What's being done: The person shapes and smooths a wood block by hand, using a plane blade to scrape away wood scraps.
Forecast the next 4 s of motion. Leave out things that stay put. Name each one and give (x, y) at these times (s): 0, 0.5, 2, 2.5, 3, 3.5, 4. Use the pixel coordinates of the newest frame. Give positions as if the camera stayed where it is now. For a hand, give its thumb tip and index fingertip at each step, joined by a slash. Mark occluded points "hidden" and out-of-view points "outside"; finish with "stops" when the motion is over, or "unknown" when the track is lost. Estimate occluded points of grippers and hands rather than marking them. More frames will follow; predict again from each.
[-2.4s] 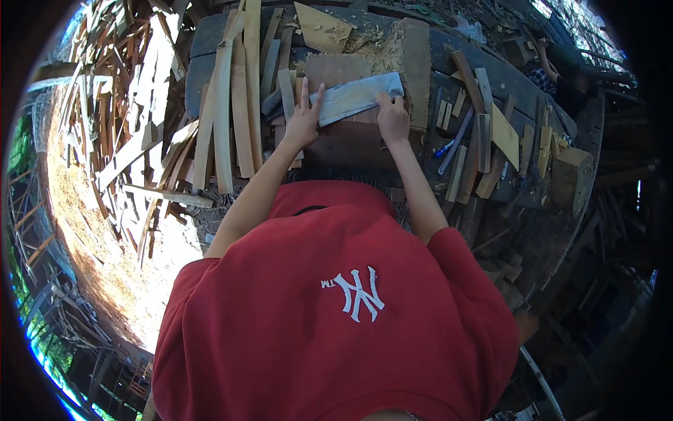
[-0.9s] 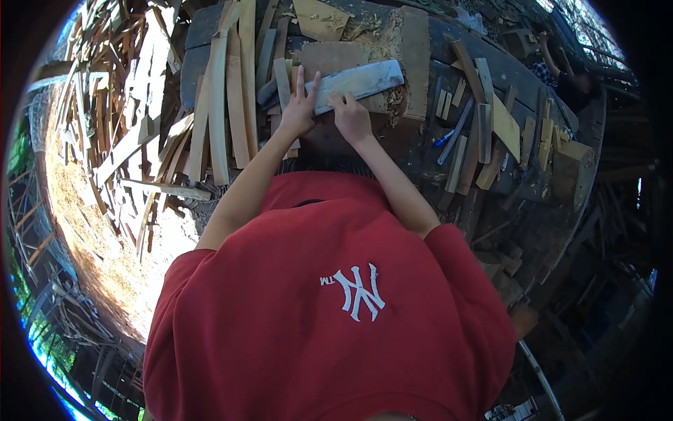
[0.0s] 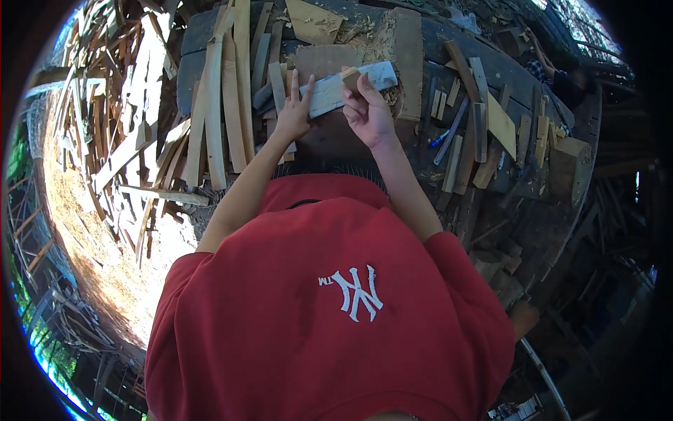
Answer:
small wood block: (351, 79) (390, 80) (352, 91) (334, 94) (336, 92) (353, 78) (374, 66)
right hand: (365, 75)/(343, 71) (414, 75)/(378, 61) (345, 90)/(350, 88) (333, 89)/(341, 86) (329, 92)/(336, 86) (346, 77)/(354, 75) (359, 66)/(368, 64)

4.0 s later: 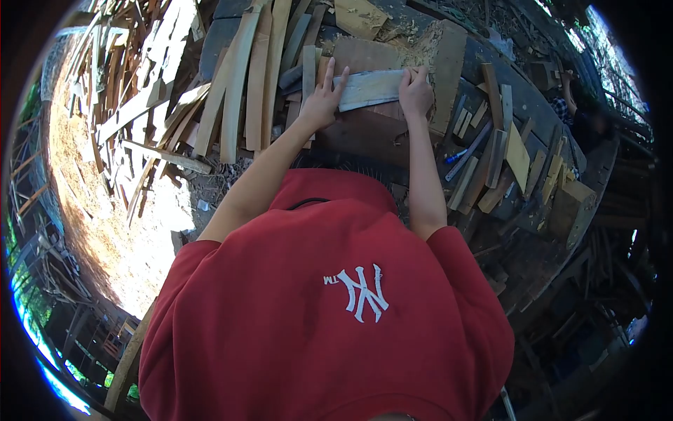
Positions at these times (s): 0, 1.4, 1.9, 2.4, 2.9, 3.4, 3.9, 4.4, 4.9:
small wood block: (413, 74) (413, 68) (415, 78) (389, 73) (380, 85) (388, 91) (376, 101) (368, 101) (378, 97)
right hand: (399, 69)/(408, 70) (423, 66)/(404, 57) (430, 74)/(401, 62) (394, 72)/(388, 73) (372, 84)/(381, 83) (382, 92)/(388, 91) (377, 101)/(376, 96) (371, 106)/(370, 99) (381, 101)/(380, 94)

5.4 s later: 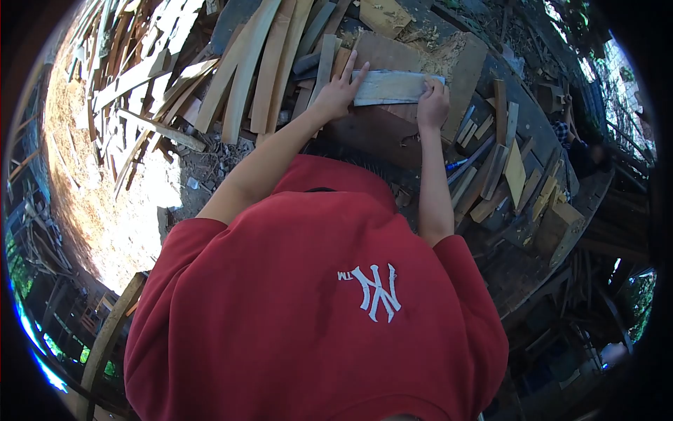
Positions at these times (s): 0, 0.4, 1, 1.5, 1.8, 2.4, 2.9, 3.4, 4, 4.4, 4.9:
small wood block: (429, 83) (417, 74) (389, 74) (384, 81) (417, 78) hidden hidden hidden hidden hidden hidden
left hand: (341, 105)/(368, 64) (342, 103)/(368, 64) (345, 106)/(368, 64) (344, 106)/(367, 63) (343, 106)/(367, 63) (353, 99)/(367, 64) (353, 100)/(365, 64) (350, 102)/(365, 63) (350, 105)/(369, 64) (305, 142)/(289, 108) (283, 167)/(263, 148)
right hand: (423, 87)/(424, 79) (411, 80)/(413, 73) (394, 80)/(394, 74) (390, 85)/(392, 76) (417, 80)/(419, 79) (381, 91)/(387, 85) (382, 92)/(388, 84) (381, 94)/(386, 84) (374, 89)/(379, 82) (375, 87)/(378, 81) (371, 91)/(377, 91)

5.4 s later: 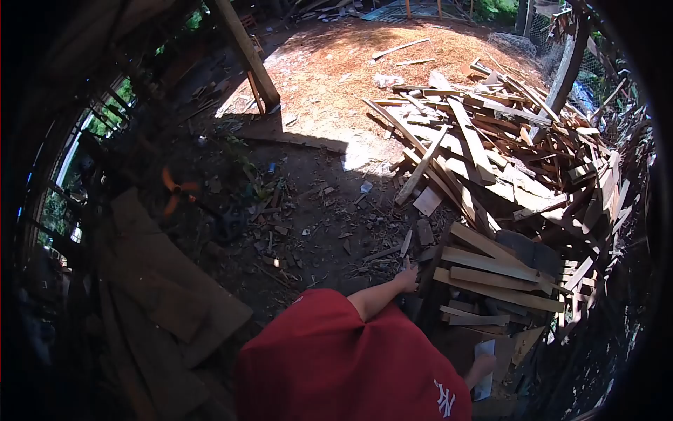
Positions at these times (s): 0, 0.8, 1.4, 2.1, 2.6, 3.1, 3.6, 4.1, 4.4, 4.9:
small wood block: hidden hidden hidden hidden hidden (477, 373) (472, 399) (453, 411) (449, 398) (459, 399)
left hand: (416, 285)/(416, 266) (423, 286)/(418, 274) (422, 288)/(426, 280) (422, 289)/(414, 280) (422, 287)/(417, 279) (417, 305)/(419, 297) (430, 323)/(433, 313) (455, 331)/(446, 324) (476, 331)/(469, 325) (482, 337)/(473, 332)
right hand: (490, 355)/(487, 358) (499, 347)/(499, 350) (503, 338)/(504, 340) (501, 334)/(503, 336) (494, 343)/(495, 344) (481, 366)/(480, 368) (476, 399)/(468, 400) (458, 413)/(447, 413) (453, 399)/(441, 402) (463, 400)/(453, 402)

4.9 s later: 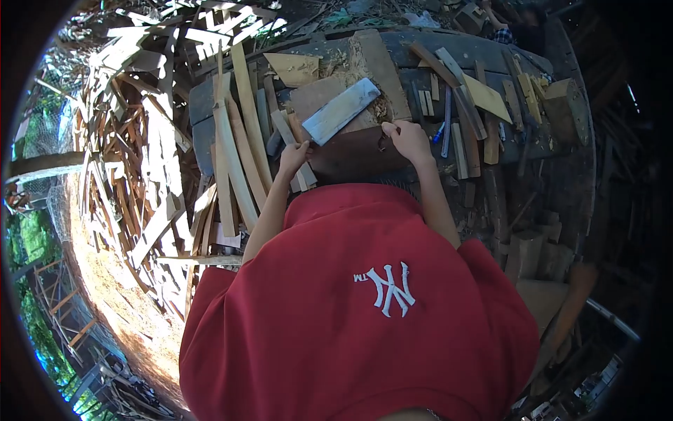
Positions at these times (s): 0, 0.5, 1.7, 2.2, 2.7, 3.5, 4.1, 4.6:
small wood block: (388, 128) (377, 100) (387, 84) (362, 100) (328, 106) (357, 89) (367, 89) (344, 110)
left hand: (307, 141)/(309, 152) (308, 129)/(300, 134) (313, 134)/(300, 140) (315, 137)/(299, 138) (328, 139)/(306, 111) (327, 134)/(306, 109) unknown
right hand: (387, 125)/(394, 131) (386, 95)/(371, 99) (405, 87)/(375, 68) (353, 104)/(358, 94) (326, 109)/(330, 107) (357, 91)/(361, 87) (360, 93)/(364, 91) (345, 115)/(347, 110)

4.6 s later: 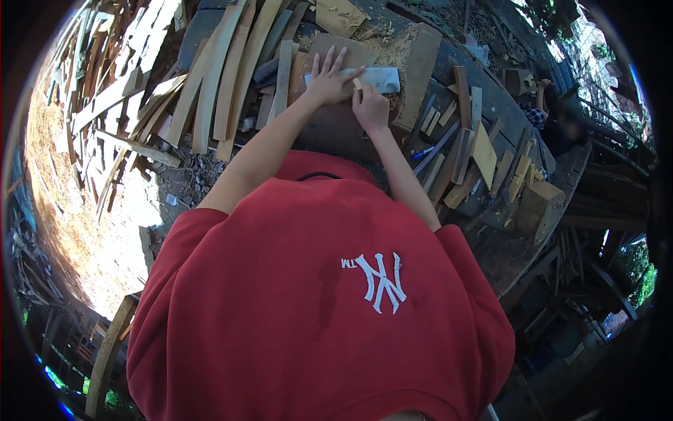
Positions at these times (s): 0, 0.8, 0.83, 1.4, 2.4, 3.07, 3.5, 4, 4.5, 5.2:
small wood block: (359, 85) (361, 82) (372, 82) (409, 81) (481, 233) (408, 94) (374, 83) (390, 74) (371, 77) (383, 80)
flat gray-white sanding slab: hidden (352, 82) (351, 83) (358, 87) hidden (385, 89) (357, 83) hidden hidden (351, 84)
right hand: (356, 90)/(361, 87) (361, 87)/(367, 88) (368, 84)/(373, 86) (421, 92)/(400, 84) (495, 234)/(487, 185) (406, 108)/(407, 86) (372, 82)/(380, 78) (379, 76)/(388, 71) (365, 77)/(375, 72) (372, 81)/(381, 75)

